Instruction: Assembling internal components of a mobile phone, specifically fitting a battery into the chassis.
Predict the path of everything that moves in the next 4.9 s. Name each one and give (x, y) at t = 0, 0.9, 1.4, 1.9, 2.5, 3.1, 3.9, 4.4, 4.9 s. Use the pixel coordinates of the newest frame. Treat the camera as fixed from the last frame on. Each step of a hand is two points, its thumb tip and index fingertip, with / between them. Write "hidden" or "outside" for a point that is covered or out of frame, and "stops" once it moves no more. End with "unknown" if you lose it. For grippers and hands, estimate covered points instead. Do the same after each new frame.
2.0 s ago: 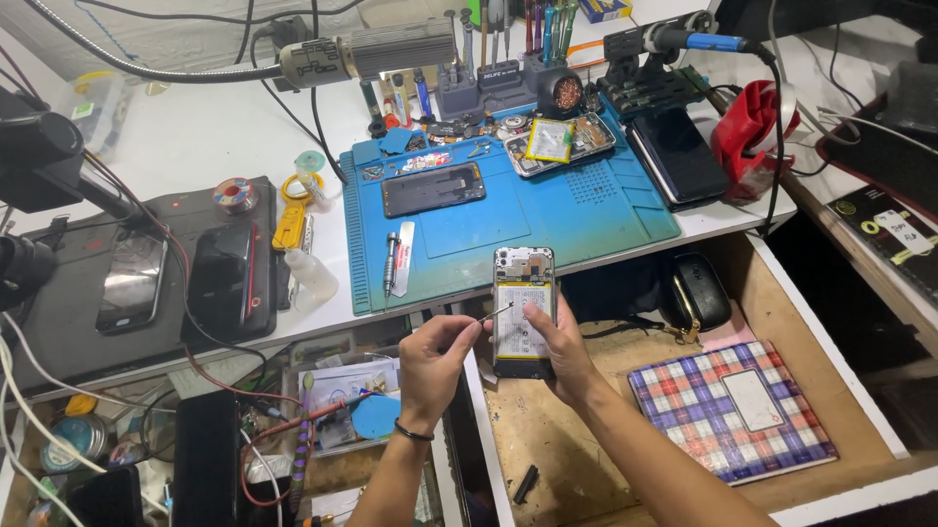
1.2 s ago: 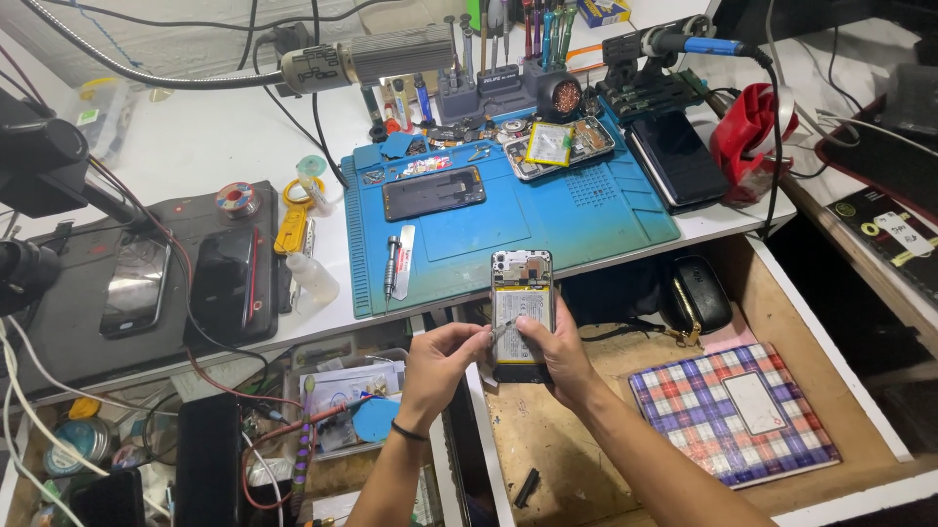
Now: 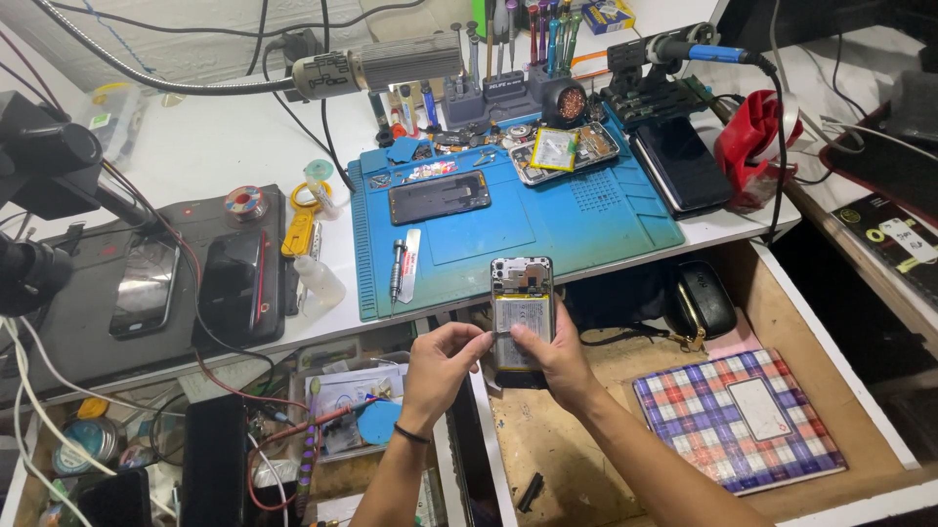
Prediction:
open phone chassis with battery: (522, 322) (526, 321) (521, 322) (521, 325) (525, 323) (559, 294) (558, 291) (557, 297) (533, 307)
thin flex cable strip: (501, 335) (504, 331) (500, 336) (504, 331) (500, 322) (455, 296) (418, 235) (399, 203) (399, 203)
left hand: (490, 337)/(489, 333) (494, 338)/(494, 331) (486, 337)/(486, 337) (486, 341)/(490, 334) (481, 336)/(482, 326) (435, 321)/(437, 306) (392, 213)/(395, 213) (504, 315)/(502, 300) (504, 331)/(523, 322)
right hand: (512, 325)/(523, 302) (519, 316)/(530, 301) (508, 329)/(520, 301) (522, 313)/(521, 301) (549, 304)/(526, 297) (588, 273)/(548, 264) (579, 276)/(551, 268) (591, 273)/(544, 267) (571, 286)/(525, 281)

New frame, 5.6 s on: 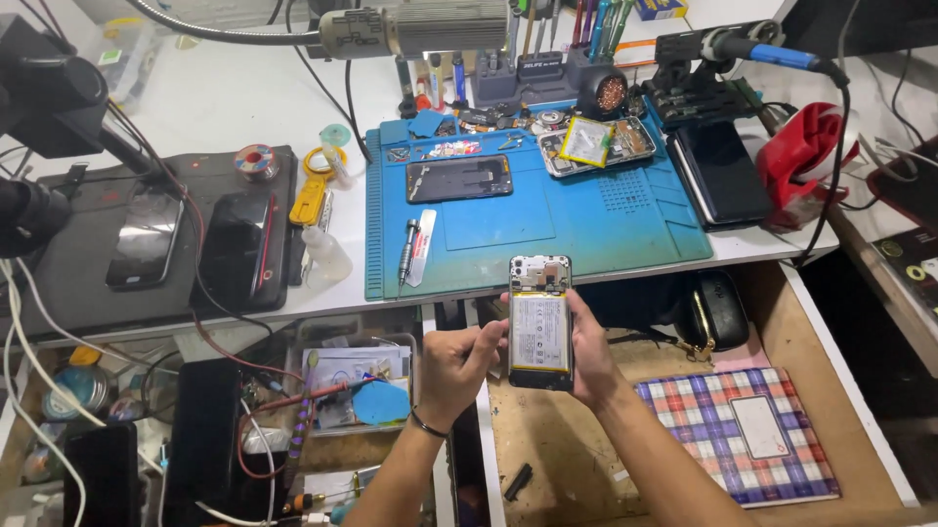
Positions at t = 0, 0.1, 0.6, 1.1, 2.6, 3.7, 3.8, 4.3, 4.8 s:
open phone chassis with battery: (541, 322) (533, 327) (518, 351) (523, 357) (514, 356) (508, 359) (505, 361) (514, 359) (505, 364)
left hand: (501, 321)/(500, 368) (501, 330)/(498, 376) (520, 376)/(503, 408) (508, 361)/(491, 393) (512, 373)/(495, 402) (514, 368)/(494, 401) (513, 369)/(493, 401) (521, 377)/(504, 409) (514, 369)/(495, 400)
right hand: (561, 286)/(519, 293) (543, 292)/(511, 301) (520, 355)/(497, 322) (523, 362)/(506, 337) (521, 359)/(506, 344) (492, 350)/(476, 327) (491, 357)/(472, 348) (519, 349)/(512, 354) (490, 356)/(471, 345)

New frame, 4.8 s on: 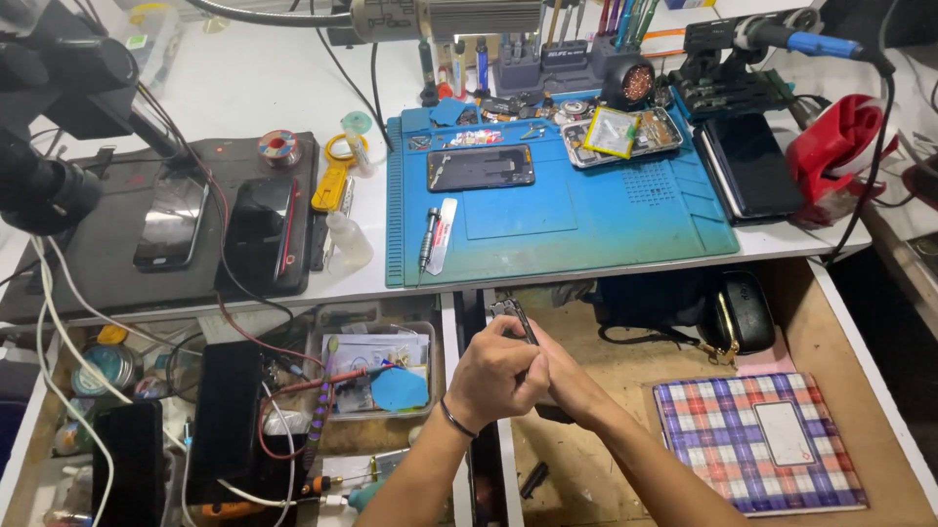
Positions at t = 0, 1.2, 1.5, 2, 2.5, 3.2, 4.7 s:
left hand: (539, 356)/(519, 387) (550, 372)/(527, 400) (538, 361)/(521, 390) (545, 369)/(526, 394) (542, 357)/(522, 386) (540, 363)/(522, 389) (549, 357)/(529, 384)
right hand: (514, 344)/(494, 333) (548, 335)/(534, 335) (540, 338)/(519, 328) (538, 342)/(514, 324) (520, 347)/(510, 308) (547, 339)/(526, 325) (544, 346)/(520, 329)

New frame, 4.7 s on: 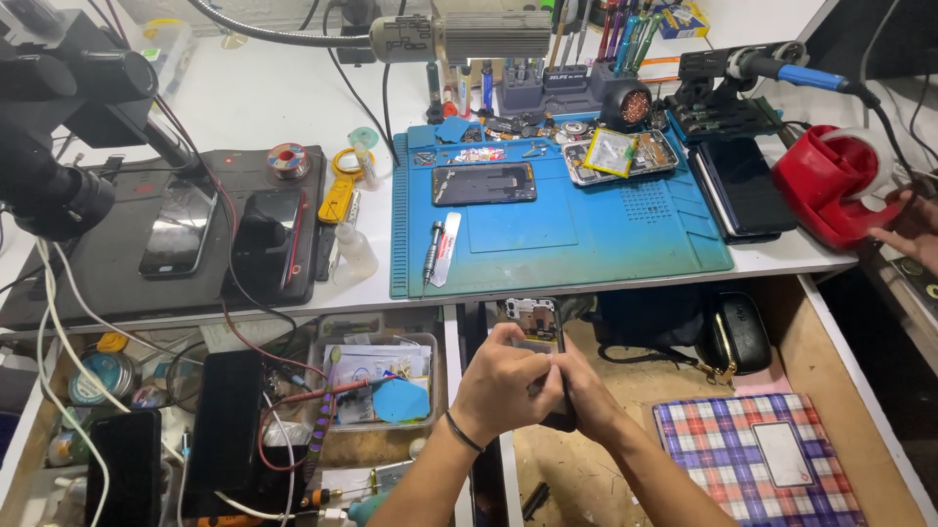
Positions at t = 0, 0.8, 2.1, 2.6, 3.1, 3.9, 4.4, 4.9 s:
open phone chassis with battery: (542, 359) (545, 355) (568, 338) (571, 337) (574, 338) (563, 369) stops
left hand: (552, 367)/(532, 394) (559, 374)/(536, 390) (510, 323)/(518, 300) (530, 328)/(533, 307) (552, 341)/(533, 377) (522, 328)/(518, 286) (520, 331)/(525, 297) (521, 323)/(529, 300)
right hand: (546, 358)/(522, 341) (547, 350)/(525, 324) (587, 323)/(538, 306) (591, 323)/(545, 305) (597, 317)/(566, 305) (598, 317)/(540, 324) (589, 319)/(526, 331) (588, 324)/(527, 334)

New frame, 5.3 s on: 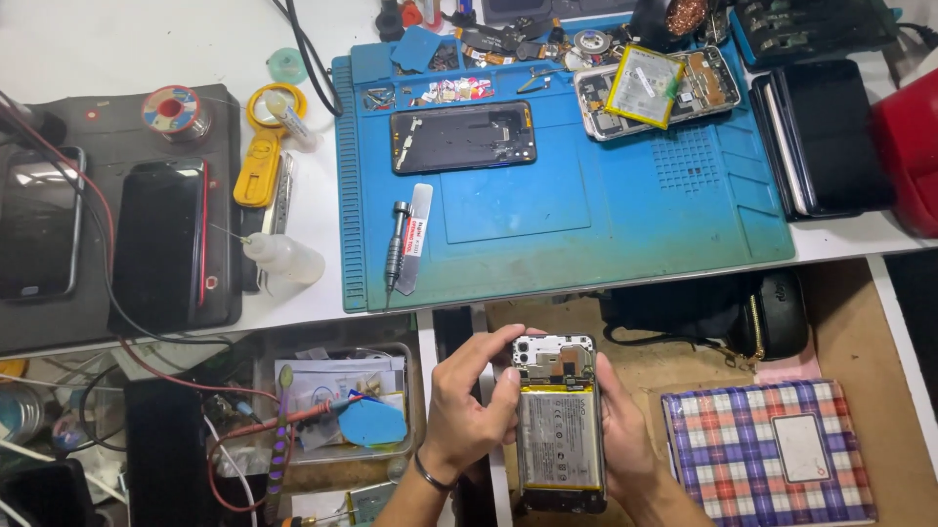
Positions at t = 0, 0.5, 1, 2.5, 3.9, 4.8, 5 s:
open phone chassis with battery: (558, 423) (566, 419) (572, 377) (558, 359) (564, 382) (566, 379) (572, 389)
silver precision screwdriver: (396, 246) (396, 246) (394, 233) (572, 282) (597, 324) (592, 322) (602, 333)
left hand: (510, 371)/(526, 332) (523, 373)/(507, 315) (397, 239)/(372, 217) (582, 276)/(597, 240) (620, 257)/(654, 213) (610, 252)/(640, 206) (605, 276)/(645, 260)
right hand: (598, 357)/(527, 356) (602, 346)/(533, 329) (574, 372)/(568, 316) (558, 337)/(556, 292) (578, 355)/(598, 278) (571, 366)/(596, 282) (571, 376)/(599, 292)

